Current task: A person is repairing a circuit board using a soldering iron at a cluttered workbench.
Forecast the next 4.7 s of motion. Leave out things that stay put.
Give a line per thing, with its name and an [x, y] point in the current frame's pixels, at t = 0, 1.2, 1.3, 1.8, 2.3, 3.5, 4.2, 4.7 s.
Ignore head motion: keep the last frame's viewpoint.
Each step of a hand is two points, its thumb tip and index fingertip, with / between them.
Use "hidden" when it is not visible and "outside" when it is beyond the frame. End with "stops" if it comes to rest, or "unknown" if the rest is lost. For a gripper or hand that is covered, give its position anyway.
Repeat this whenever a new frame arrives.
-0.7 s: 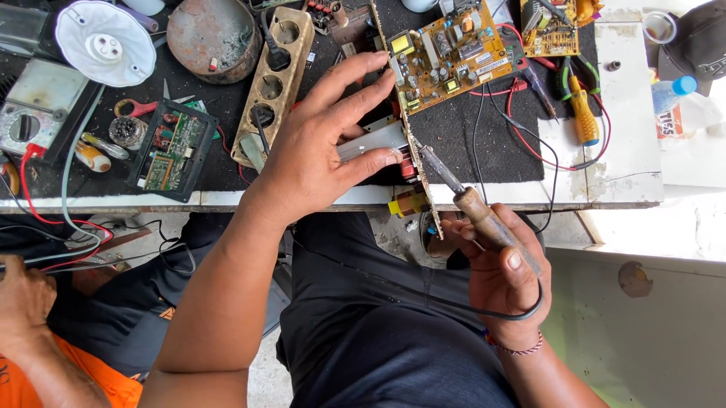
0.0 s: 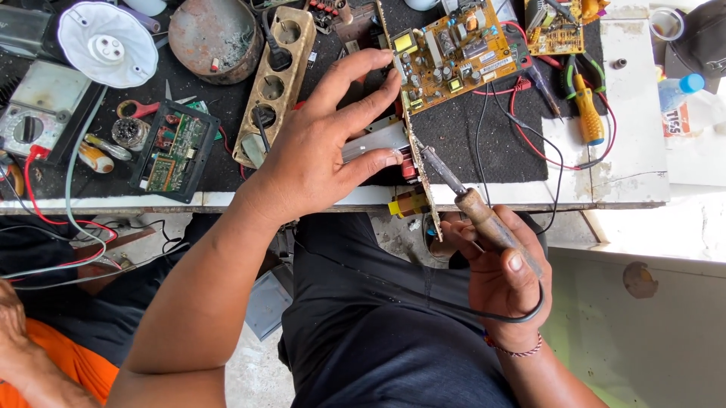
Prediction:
wooden-handled soldering iron: [472, 205] [477, 100] [480, 97] [484, 84] [470, 86] [457, 100] [520, 102] [579, 143]
long circuit board with silver heatsink: [404, 125] [419, 114] [421, 111] [428, 102] [411, 105] [391, 118] [438, 106] [471, 106]
left hand: [398, 156]/[402, 79] [414, 144]/[411, 70] [417, 148]/[402, 98] [429, 148]/[413, 120] [407, 153]/[398, 122] [395, 170]/[384, 142] [421, 151]/[434, 107] [463, 131]/[464, 105]
right hand: [508, 260]/[501, 207] [422, 177]/[470, 141] [417, 180]/[471, 138] [423, 159]/[473, 116] [410, 162]/[457, 120] [410, 182]/[443, 135] [445, 174]/[505, 140] [476, 216]/[536, 186]

